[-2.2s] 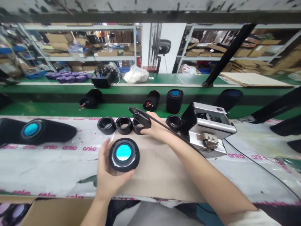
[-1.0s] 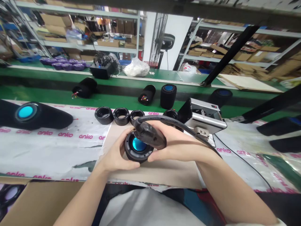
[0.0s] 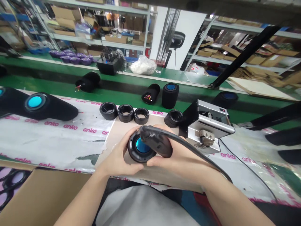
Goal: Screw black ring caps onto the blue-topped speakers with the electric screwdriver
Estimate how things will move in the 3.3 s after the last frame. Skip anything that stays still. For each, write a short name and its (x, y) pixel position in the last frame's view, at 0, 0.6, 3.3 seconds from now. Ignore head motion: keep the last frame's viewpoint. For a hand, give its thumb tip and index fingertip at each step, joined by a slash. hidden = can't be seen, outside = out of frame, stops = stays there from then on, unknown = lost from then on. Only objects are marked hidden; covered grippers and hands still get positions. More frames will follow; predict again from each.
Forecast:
black electric screwdriver: (158, 142) outside outside
blue-topped black speaker: (141, 148) (151, 146) (186, 148)
black ring cap: (141, 146) (150, 144) (186, 146)
left hand: (145, 172)/(139, 128) (158, 154)/(151, 129) (194, 162)/(186, 132)

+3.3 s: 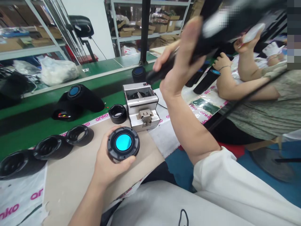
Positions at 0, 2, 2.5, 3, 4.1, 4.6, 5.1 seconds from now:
black electric screwdriver: (212, 38) hidden hidden (176, 59) hidden hidden hidden
blue-topped black speaker: (124, 144) (124, 144) (124, 144) (123, 144) (122, 143) (125, 151) (122, 143)
black ring cap: (123, 143) (124, 143) (124, 143) (123, 143) (121, 142) (123, 151) (120, 141)
left hand: (135, 153)/(119, 128) (136, 153)/(120, 129) (136, 152)/(119, 127) (136, 154)/(119, 128) (135, 151)/(119, 127) (133, 149)/(124, 141) (133, 151)/(119, 130)

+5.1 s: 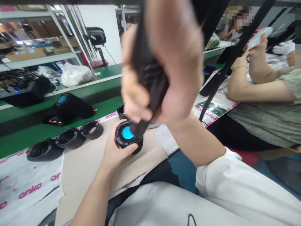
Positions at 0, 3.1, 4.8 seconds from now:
black electric screwdriver: hidden (66, 44) (183, 111)
left hand: (139, 143)/(127, 125) (141, 145)/(130, 125) (30, 103)/outside

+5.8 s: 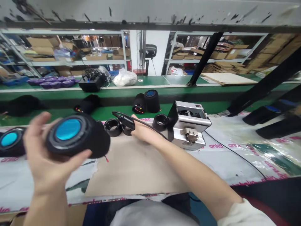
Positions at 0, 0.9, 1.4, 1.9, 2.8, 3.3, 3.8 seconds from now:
black electric screwdriver: (127, 122) (183, 143) (206, 154) (196, 160) (184, 157) (180, 151) outside
blue-topped black speaker: (79, 136) (137, 149) (157, 161) (158, 159) (160, 157) (159, 156) (161, 151)
black ring cap: (129, 127) (160, 136) (175, 142) (163, 157) (161, 155) (161, 154) (158, 150)
left hand: (101, 158)/(54, 120) (150, 158)/(125, 137) (166, 171)/(150, 142) unknown
right hand: (128, 131)/(129, 124) (161, 150)/(168, 139) (178, 158)/(185, 144) (173, 173)/(173, 146) (168, 173)/(169, 144) (169, 168)/(169, 145) outside/(290, 114)

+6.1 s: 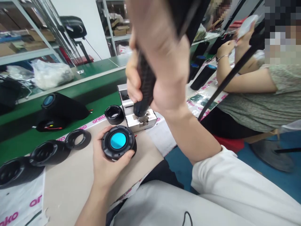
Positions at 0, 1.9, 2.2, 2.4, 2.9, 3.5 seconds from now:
black electric screwdriver: (153, 60) hidden hidden (151, 70) (146, 80) (145, 77)
blue-topped black speaker: (119, 143) (123, 155) (119, 143) stops
black ring cap: (118, 141) (120, 152) (118, 141) stops
left hand: (134, 147)/(111, 129) (130, 146)/(115, 134) (132, 147)/(111, 129) stops

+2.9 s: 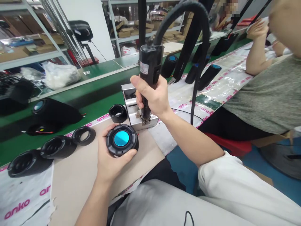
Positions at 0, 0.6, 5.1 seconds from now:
black electric screwdriver: (149, 78) (148, 76) (90, 126)
blue-topped black speaker: (56, 112) (56, 112) outside
right hand: (129, 72)/(143, 87) (132, 66)/(142, 85) (85, 140)/(83, 126)

